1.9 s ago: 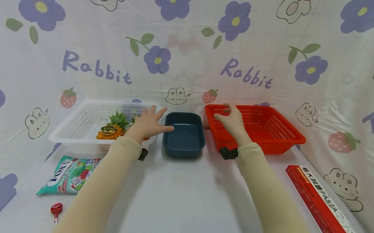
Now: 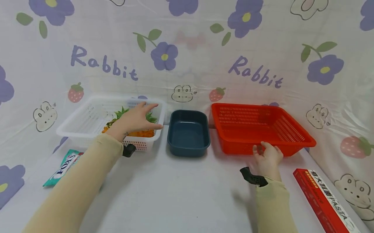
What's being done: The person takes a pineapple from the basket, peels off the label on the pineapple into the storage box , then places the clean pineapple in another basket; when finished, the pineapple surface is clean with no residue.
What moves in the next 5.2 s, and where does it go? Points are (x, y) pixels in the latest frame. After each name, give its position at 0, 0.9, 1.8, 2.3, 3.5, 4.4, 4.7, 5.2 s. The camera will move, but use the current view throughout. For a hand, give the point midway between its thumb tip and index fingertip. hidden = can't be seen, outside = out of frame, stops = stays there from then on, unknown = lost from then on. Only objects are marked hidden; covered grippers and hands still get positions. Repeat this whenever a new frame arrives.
small orange pineapple with green crown: (143, 132) (143, 132) (149, 128) (150, 128) (148, 126) (149, 119) (150, 114) (169, 121)
round black and gold label: (141, 125) (141, 125) hidden hidden hidden (145, 110) (146, 108) (159, 118)
left hand: (166, 115) (158, 120) (157, 127) (155, 128) (155, 124) (155, 115) (157, 112) (170, 121)

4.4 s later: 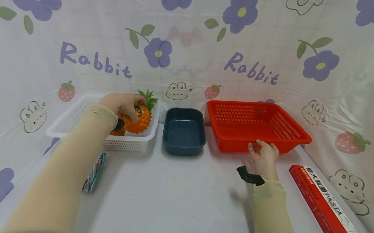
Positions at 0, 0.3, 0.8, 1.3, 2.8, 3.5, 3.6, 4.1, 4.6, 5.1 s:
small orange pineapple with green crown: (139, 120) (141, 115) (157, 123) (174, 142) (177, 188) (177, 187) (177, 187) (177, 184) (177, 183) (178, 176)
round black and gold label: (138, 109) (140, 106) (153, 117) (165, 137) (171, 185) (171, 183) (171, 182) (171, 180) (171, 179) (172, 170)
left hand: (149, 114) (151, 110) (164, 120) (178, 143) (182, 181) (178, 174) (177, 174) (169, 171) (174, 175) (174, 168)
right hand: (261, 138) (261, 138) (262, 138) (262, 138) (270, 128) (208, 167) (208, 169) (207, 171) (208, 174) (207, 170)

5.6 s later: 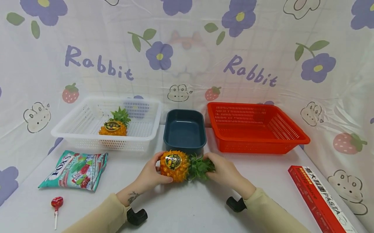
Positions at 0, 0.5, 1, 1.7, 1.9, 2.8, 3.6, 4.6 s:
round black and gold label: (173, 161) (174, 159) (174, 159) (173, 157) (173, 158) (173, 159) (184, 130) (188, 146)
right hand: (206, 162) (206, 160) (205, 155) (174, 144) (171, 147) (173, 150) (189, 127) (196, 125)

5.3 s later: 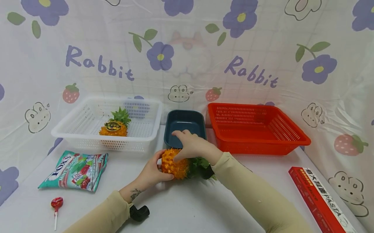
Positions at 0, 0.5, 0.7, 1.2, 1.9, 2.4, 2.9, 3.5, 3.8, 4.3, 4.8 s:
small orange pineapple with green crown: (178, 166) (174, 164) (174, 164) (173, 165) (172, 165) (172, 166) (175, 172) (188, 185) (199, 188) (202, 185) (203, 185)
left hand: (176, 158) (175, 159) (175, 158) (153, 148) (108, 132) stops
right hand: (177, 143) (174, 156) (173, 158) (173, 157) (173, 158) (173, 160) (177, 167) (192, 180) (200, 184) (200, 173) (196, 172)

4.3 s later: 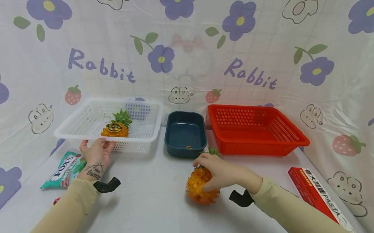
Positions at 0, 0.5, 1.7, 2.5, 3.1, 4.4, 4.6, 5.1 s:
small orange pineapple with green crown: (203, 185) (203, 185) (205, 188) (213, 189) (208, 159) (231, 119) (231, 121) (231, 132)
right hand: (200, 173) (197, 172) (200, 179) (206, 182) (205, 155) (229, 120) (228, 122) (226, 123)

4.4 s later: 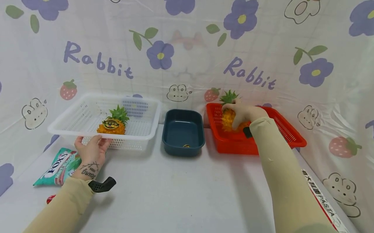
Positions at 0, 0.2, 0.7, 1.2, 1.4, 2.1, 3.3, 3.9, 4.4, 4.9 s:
small orange pineapple with green crown: (230, 118) (229, 121) (229, 131) stops
left hand: (103, 131) (104, 131) (104, 131) (104, 131) (104, 131) (104, 131) (104, 131) (87, 129) (97, 103) (126, 91)
right hand: (228, 120) (227, 121) (225, 122) (224, 117) (228, 110) (258, 130) (263, 139) stops

